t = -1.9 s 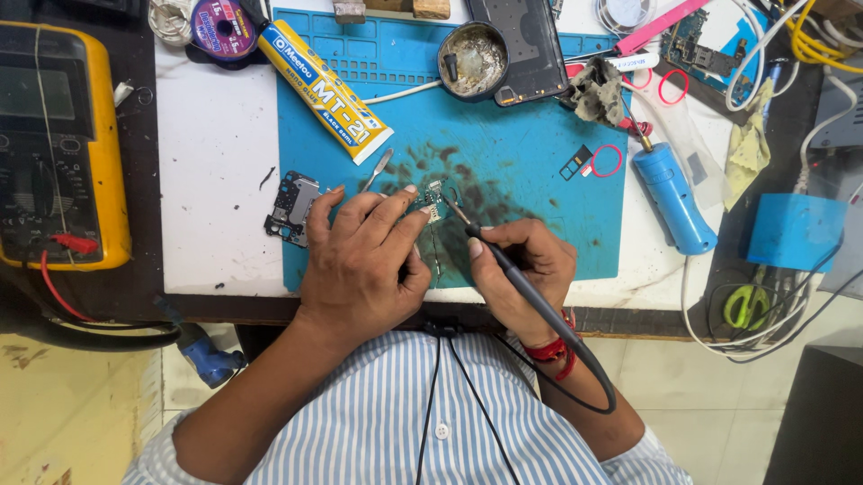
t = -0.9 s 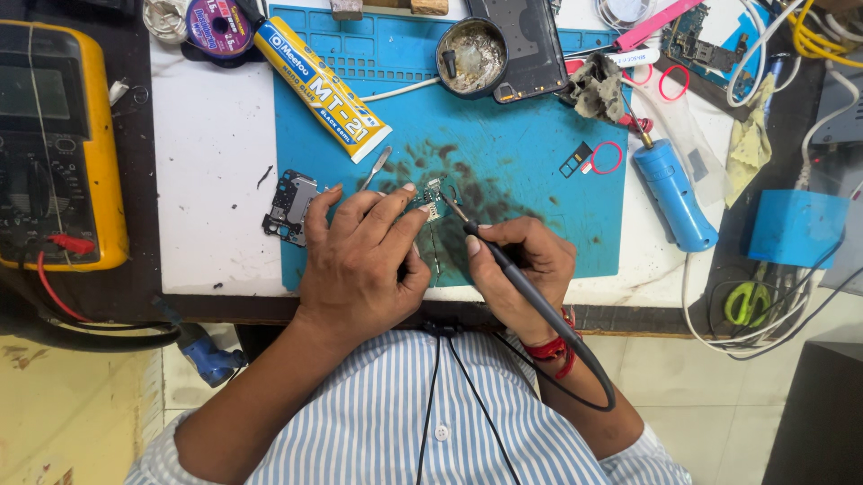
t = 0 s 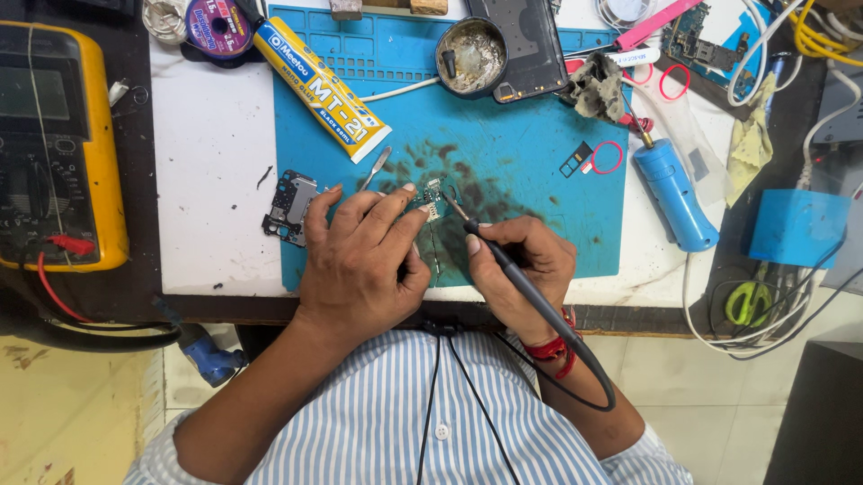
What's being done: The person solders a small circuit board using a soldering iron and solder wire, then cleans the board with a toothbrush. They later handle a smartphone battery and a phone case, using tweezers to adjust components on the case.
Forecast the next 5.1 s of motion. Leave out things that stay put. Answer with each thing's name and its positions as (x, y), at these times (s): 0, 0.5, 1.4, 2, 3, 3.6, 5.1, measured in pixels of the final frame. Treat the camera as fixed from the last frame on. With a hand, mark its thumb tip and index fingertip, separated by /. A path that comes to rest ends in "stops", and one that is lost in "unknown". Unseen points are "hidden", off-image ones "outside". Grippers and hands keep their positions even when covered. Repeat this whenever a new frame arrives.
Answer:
grey soldering iron: (516, 278) (516, 277) (521, 279) (522, 291) (484, 271) (533, 287) (521, 305)
small green circuit board: (421, 201) (421, 201) (426, 209) (433, 222) (417, 193) stops
left hand: (410, 251)/(419, 212) (410, 250)/(419, 211) (412, 257)/(418, 216) (410, 261)/(429, 212) (409, 250)/(419, 218) (430, 251)/(422, 227) (430, 251)/(422, 230)
right hand: (476, 238)/(485, 233) (474, 237)/(484, 232) (481, 235)/(493, 226) (483, 241)/(500, 227) (446, 250)/(471, 206) (491, 242)/(506, 231) (474, 258)/(490, 259)

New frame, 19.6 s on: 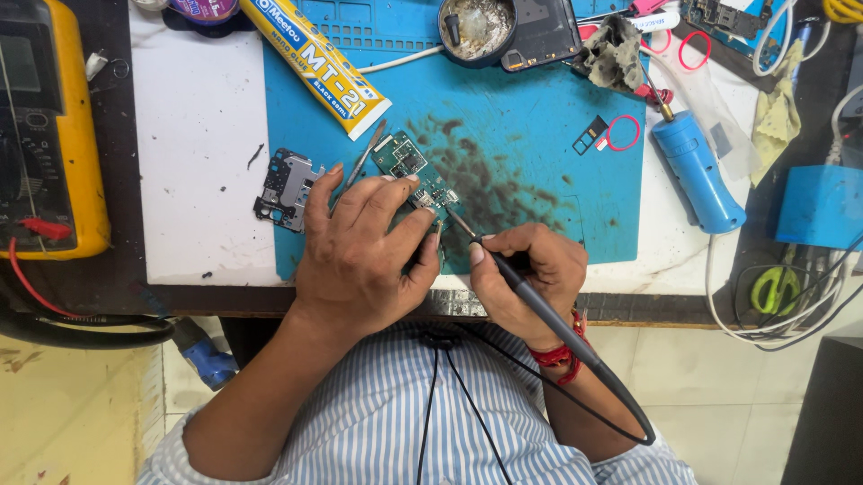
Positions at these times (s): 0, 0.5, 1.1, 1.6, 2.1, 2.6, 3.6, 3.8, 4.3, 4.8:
grey soldering iron: (529, 295) (536, 296) (551, 284) (504, 272) (487, 256) (528, 232) (496, 144) (496, 144) (564, 193) (524, 301)
small green circuit board: (418, 174) (418, 173) (440, 193) (426, 192) (419, 191) (432, 187) stops
thin metal spatula: (361, 159) (361, 159) (361, 159) (345, 177) (339, 158) (433, 50) (450, 20) (453, 23) (431, 100) (414, 236)
left hand: (433, 238)/(427, 217) (425, 235)/(425, 203) (450, 226)/(444, 161) (343, 206)/(321, 166) (329, 192)/(316, 175) (392, 112)/(412, 54) (410, 72)/(421, 30) (412, 77)/(423, 41) (393, 140)/(409, 98) (380, 271)/(398, 232)
right hand: (481, 245)/(492, 244) (492, 243)/(508, 242) (514, 234)/(531, 226) (459, 235)/(485, 190) (453, 225)/(465, 189) (475, 195)/(510, 139) (452, 143)/(493, 53) (452, 142)/(493, 54) (524, 157)/(560, 91) (493, 264)/(509, 248)

